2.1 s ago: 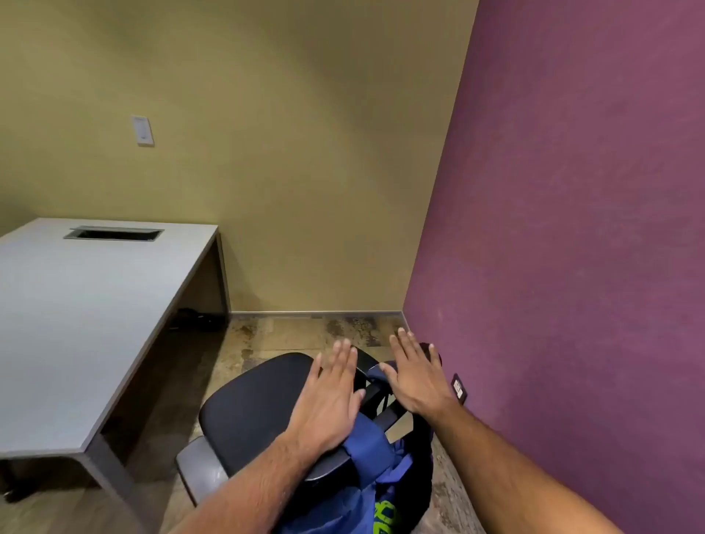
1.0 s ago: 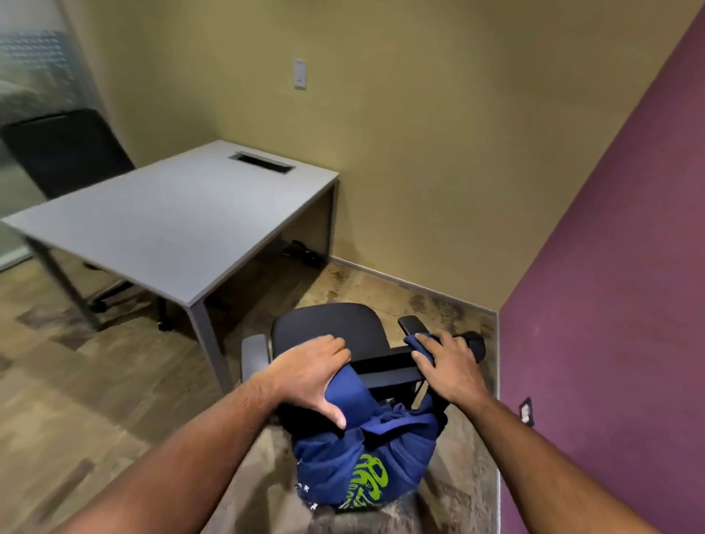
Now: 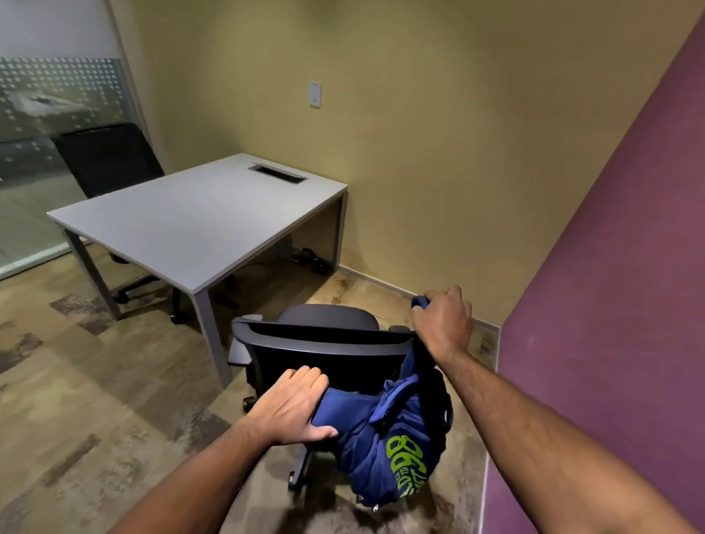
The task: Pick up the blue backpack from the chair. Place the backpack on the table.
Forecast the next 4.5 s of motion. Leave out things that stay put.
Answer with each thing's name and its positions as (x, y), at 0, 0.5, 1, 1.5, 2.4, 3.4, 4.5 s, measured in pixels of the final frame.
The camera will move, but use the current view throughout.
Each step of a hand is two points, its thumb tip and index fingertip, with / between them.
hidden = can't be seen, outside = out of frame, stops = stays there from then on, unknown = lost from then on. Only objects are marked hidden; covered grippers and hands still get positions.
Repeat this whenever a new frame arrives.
blue backpack with green lettering: (391, 438) (438, 451) (409, 524) (388, 500) (518, 417) (493, 272) (424, 192)
left hand: (337, 429)/(316, 396) (385, 444)/(388, 383) (408, 436)/(415, 433) (405, 430)/(410, 430) (492, 352)/(490, 352) (466, 252)/(467, 253) (394, 173)/(392, 171)
right hand: (428, 307)/(424, 308) (486, 316)/(483, 328) (501, 378)/(510, 389) (465, 476)/(461, 462) (574, 385)/(560, 382) (513, 254)/(504, 255) (420, 166)/(417, 169)

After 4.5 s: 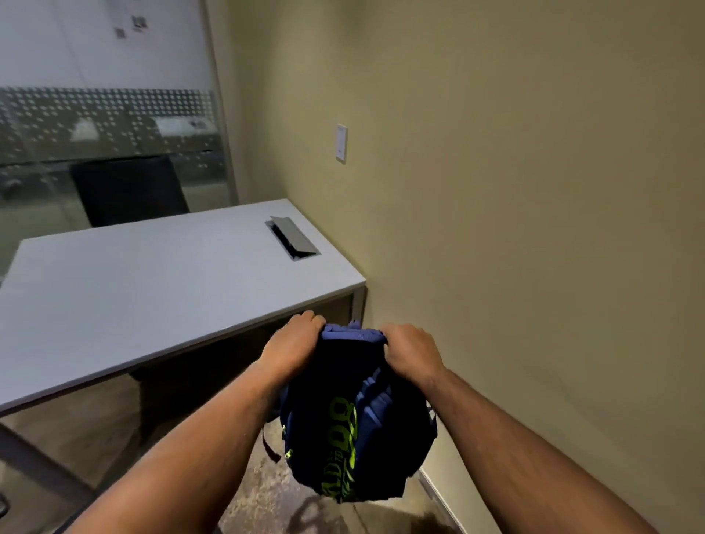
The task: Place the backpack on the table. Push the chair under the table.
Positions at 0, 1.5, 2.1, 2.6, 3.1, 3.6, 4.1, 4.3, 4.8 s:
blue backpack with green lettering: (355, 418) (319, 216) (327, 236) (322, 235) (320, 226) (317, 218) stops
left hand: (318, 336)/(321, 328) (312, 127)/(316, 120) (322, 155)/(328, 148) (310, 174)/(314, 147) (305, 192)/(305, 174) (320, 225)/(311, 208) (327, 264)/(315, 243) (329, 278)/(318, 254) (333, 339)/(327, 306)
right hand: (390, 340)/(383, 340) (342, 134)/(343, 141) (349, 163)/(351, 159) (338, 174)/(351, 160) (335, 186)/(349, 174) (347, 222)/(358, 205) (358, 260)/(370, 238) (365, 275)/(379, 252) (383, 344)/(409, 316)

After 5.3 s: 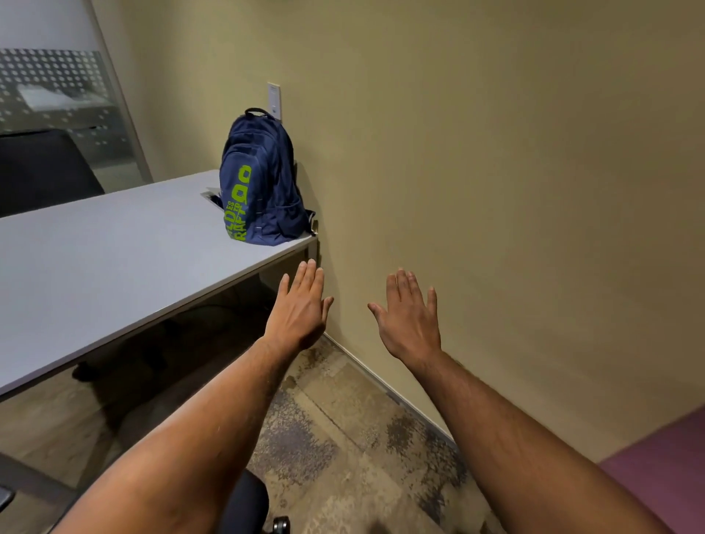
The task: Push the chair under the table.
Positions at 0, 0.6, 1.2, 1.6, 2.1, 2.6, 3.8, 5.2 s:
black office chair with armrests: (237, 506) (237, 506) (237, 506) (237, 506) (237, 506) (237, 506) outside (189, 422)
left hand: (328, 295)/(317, 267) (293, 446)/(287, 390) outside/(161, 520) outside outside outside outside outside
right hand: (374, 300)/(395, 274) (352, 465)/(391, 419) outside outside outside unknown

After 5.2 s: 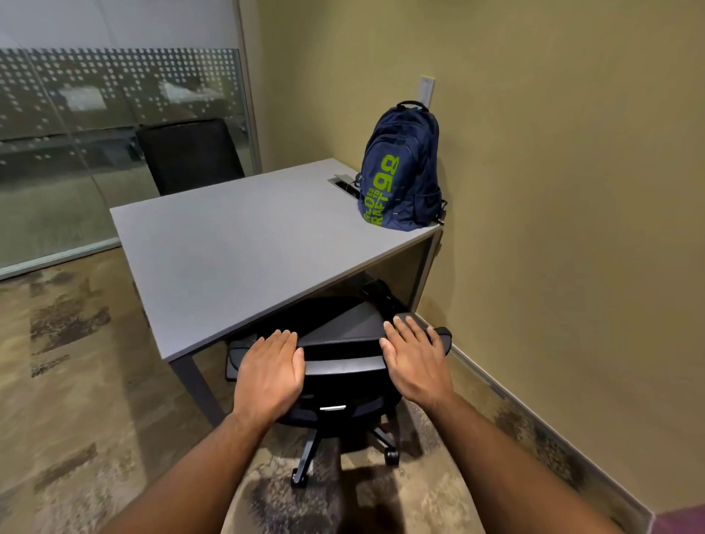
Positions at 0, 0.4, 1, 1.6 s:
black office chair with armrests: (339, 380) (337, 355) (331, 323) (330, 314)
left hand: (297, 350)/(292, 339) (311, 307)/(300, 302) (329, 264)/(313, 267) (322, 253)/(309, 256)
right hand: (387, 337)/(389, 318) (386, 290)/(385, 278) (380, 240)/(374, 234) (369, 225)/(363, 224)

